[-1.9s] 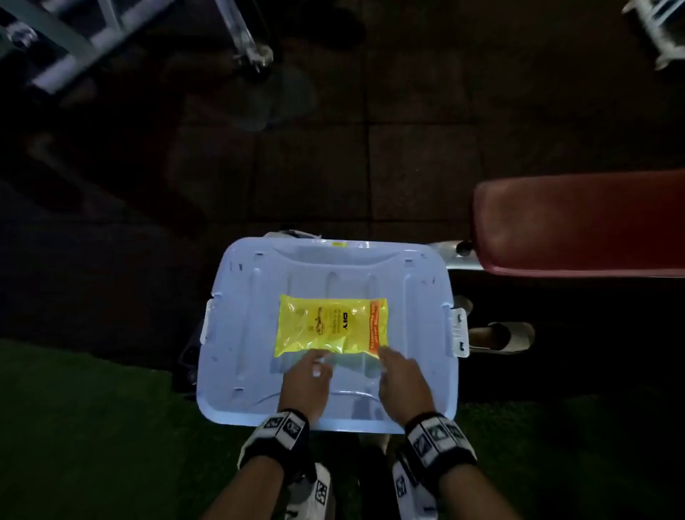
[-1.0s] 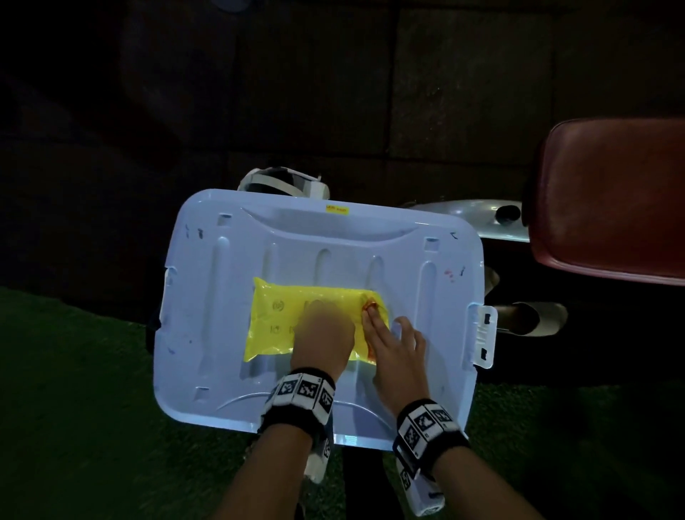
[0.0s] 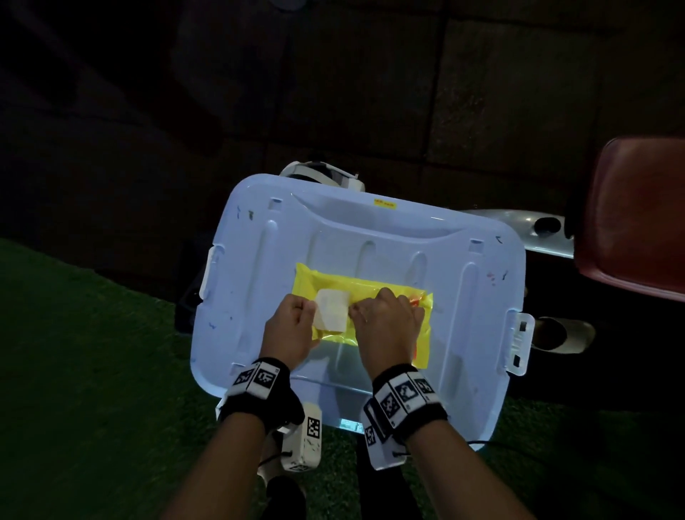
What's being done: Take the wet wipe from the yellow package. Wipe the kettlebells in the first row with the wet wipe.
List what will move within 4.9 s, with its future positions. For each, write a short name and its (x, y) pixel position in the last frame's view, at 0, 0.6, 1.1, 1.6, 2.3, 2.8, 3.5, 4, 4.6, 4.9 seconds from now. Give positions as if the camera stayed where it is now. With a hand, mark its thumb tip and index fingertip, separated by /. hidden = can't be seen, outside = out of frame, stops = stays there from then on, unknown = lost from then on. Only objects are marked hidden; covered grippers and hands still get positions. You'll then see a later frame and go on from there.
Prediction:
yellow wet wipe package: (361, 315) (361, 317) (366, 316) (370, 318) (414, 404) hidden hidden hidden hidden hidden
white wet wipe: hidden (377, 311) (409, 301) (439, 312) outside outside outside outside outside outside
left hand: (315, 299)/(312, 311) (313, 301)/(312, 312) (359, 313)/(359, 315) (390, 350)/(382, 313) outside outside outside outside outside outside
right hand: (354, 313)/(359, 323) (404, 308)/(400, 310) (405, 326)/(404, 308) (450, 325)/(442, 295) outside outside outside outside outside outside

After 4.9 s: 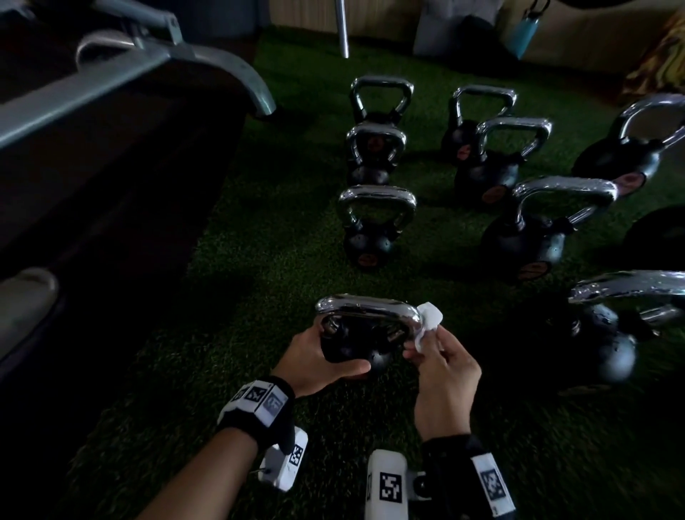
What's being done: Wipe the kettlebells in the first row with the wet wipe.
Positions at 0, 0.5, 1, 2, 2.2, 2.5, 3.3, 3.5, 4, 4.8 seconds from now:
white wet wipe: (427, 321) (412, 349) (369, 353) (320, 309) (315, 319) (323, 332) (354, 300) (364, 278) (366, 289) (347, 373)
left hand: (366, 365)/(347, 329) (342, 368)/(330, 372) (365, 344)/(384, 347) (306, 313)/(314, 286) (306, 329)/(310, 302) (318, 340)/(312, 315) (356, 301)/(357, 290) (375, 280)/(369, 270) (359, 291)/(363, 274) (347, 370)/(354, 351)
right hand: (427, 330)/(415, 325) (419, 354)/(421, 347) (367, 360)/(404, 355) (374, 335)/(382, 327) (374, 335)/(382, 331) (375, 333)/(383, 334) (355, 334)/(361, 320) (355, 336)/(364, 319) (356, 332)/(364, 317) (355, 335)/(364, 324)

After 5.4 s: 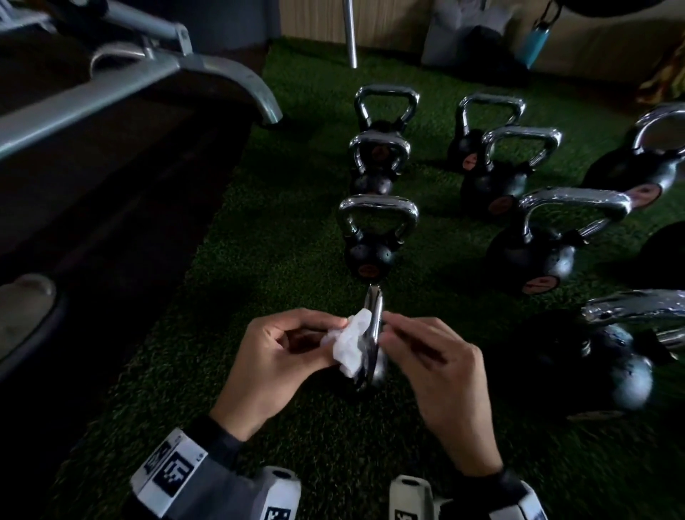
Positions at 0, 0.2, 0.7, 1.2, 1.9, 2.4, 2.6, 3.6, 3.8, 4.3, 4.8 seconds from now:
white wet wipe: (350, 343) (368, 331) (406, 317) (378, 310) (373, 291) (361, 319) (357, 352) (362, 366) (363, 369) (378, 333) (390, 305)
small black kettlebell with chrome handle: (366, 348) (366, 348) (357, 349) (361, 345) (355, 341) (352, 338) (351, 339) (354, 345) stops
left hand: (343, 352)/(342, 329) (357, 347)/(362, 313) (342, 397)/(349, 310) (383, 386)/(369, 310) (375, 383)/(359, 311) (373, 382)/(370, 328) (371, 381)/(365, 365) (369, 395)/(363, 315) (370, 393)/(373, 318) (373, 394)/(390, 319) (368, 396)/(376, 315)
right hand: (386, 342)/(384, 321) (378, 350)/(381, 320) (408, 314)/(410, 314) (376, 310)/(375, 303) (385, 293)/(377, 277) (374, 327)/(364, 313) (365, 358)/(360, 344) (354, 360)/(344, 356) (352, 362)/(349, 355) (361, 343)/(375, 335) (378, 312)/(389, 312)

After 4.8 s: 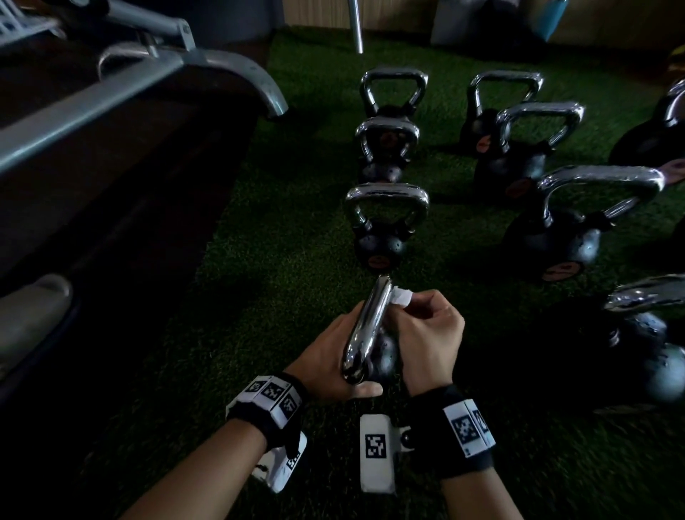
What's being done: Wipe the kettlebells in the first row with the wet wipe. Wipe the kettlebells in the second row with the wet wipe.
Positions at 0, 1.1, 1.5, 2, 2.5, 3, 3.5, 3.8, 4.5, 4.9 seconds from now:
white wet wipe: (400, 297) (415, 297) (420, 344) (476, 246) (427, 178) (403, 183) (397, 180) (400, 191) (428, 216) (426, 229)
small black kettlebell with chrome handle: (369, 340) (370, 339) (373, 337) (379, 313) stops
left hand: (380, 390)/(386, 308) (375, 379)/(382, 316) (340, 342)/(358, 290) (303, 268)/(329, 253) (317, 212)/(330, 203) (331, 313)/(342, 263) (376, 239)/(361, 214) (377, 239)/(365, 217) (376, 239)/(362, 217) (380, 235)/(365, 216)
right hand: (388, 304)/(400, 304) (412, 298)/(379, 281) (431, 345)/(413, 305) (470, 248)/(483, 223) (435, 176)/(427, 160) (409, 177)/(398, 181) (406, 177)/(398, 187) (414, 185)/(398, 182) (431, 220)/(422, 208) (421, 234)/(415, 223)

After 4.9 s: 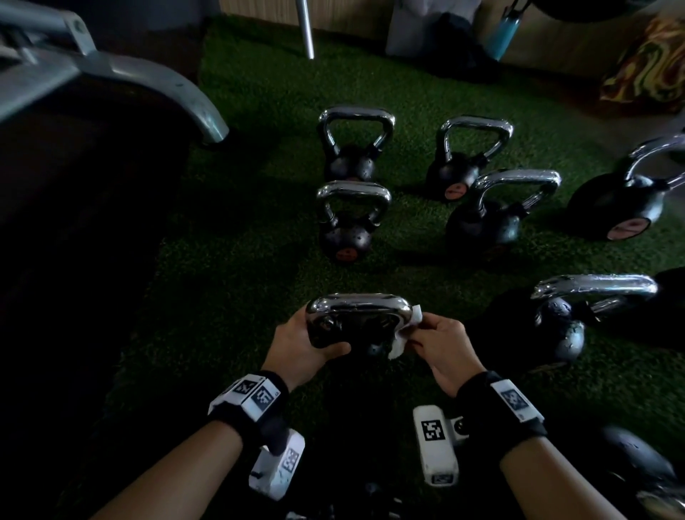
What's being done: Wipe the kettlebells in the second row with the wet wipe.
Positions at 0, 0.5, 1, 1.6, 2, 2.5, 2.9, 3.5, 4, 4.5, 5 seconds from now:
white wet wipe: (406, 330) (393, 298) (378, 285) (345, 288) (327, 289) (309, 303) (312, 321) (328, 295) (332, 280) (340, 287) (353, 324)
small black kettlebell with chrome handle: (358, 327) (358, 330) (358, 330) (365, 328) (361, 330) (363, 327) (361, 328) (349, 322) stops
left hand: (353, 346)/(332, 310) (331, 270)/(346, 257) (367, 275)/(377, 268) (347, 311)/(352, 297) (320, 300)/(319, 283) (304, 314)/(304, 300) (325, 331)/(322, 328) (327, 299)/(327, 294) (330, 284)/(327, 275) (340, 286)/(335, 278) (361, 328)/(349, 321)
right hand: (400, 335)/(394, 323) (401, 285)/(396, 272) (377, 301)/(402, 251) (371, 332)/(380, 320) (374, 334)/(382, 323) (377, 330)/(383, 321) (374, 336)/(377, 322) (338, 332)/(347, 320) (340, 329)/(354, 322) (344, 327)/(351, 315) (344, 324)/(345, 309)

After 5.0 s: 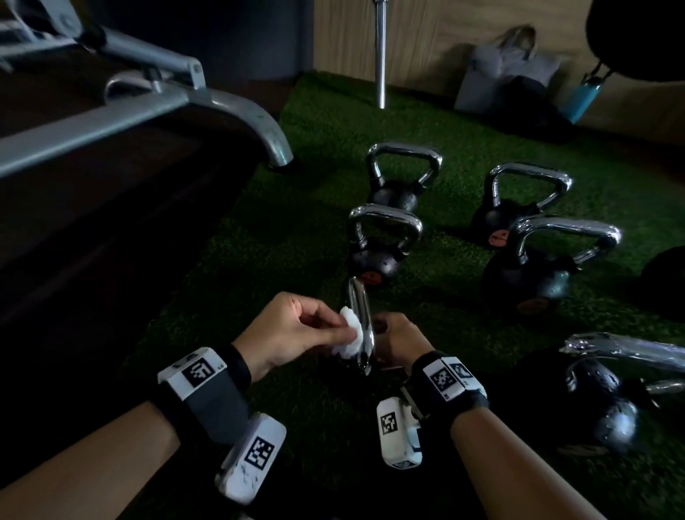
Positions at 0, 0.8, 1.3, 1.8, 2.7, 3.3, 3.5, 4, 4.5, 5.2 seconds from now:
white wet wipe: (348, 332) (342, 359) (346, 287) (369, 310) (350, 293) (337, 281) (329, 302) (334, 338) (341, 332) (349, 324)
small black kettlebell with chrome handle: (355, 339) (353, 334) (353, 342) (359, 344) (337, 332) (336, 325) (334, 321) (333, 320) (339, 331) (341, 333)
left hand: (353, 336)/(346, 330) (341, 365)/(341, 362) (337, 273)/(349, 275) (376, 400)/(346, 305) (340, 369)/(331, 366) (344, 367)/(348, 343) (346, 365)/(345, 343) (335, 363)/(340, 358) (339, 378)/(341, 347) (336, 381)/(341, 342)
right hand: (350, 342)/(356, 329) (368, 340)/(362, 328) (349, 291)/(348, 260) (360, 302)/(361, 303) (358, 288)/(353, 272) (346, 281)/(336, 267) (337, 307)/(331, 292) (332, 336)/(332, 320) (335, 338)/(328, 333) (350, 324)/(345, 312)

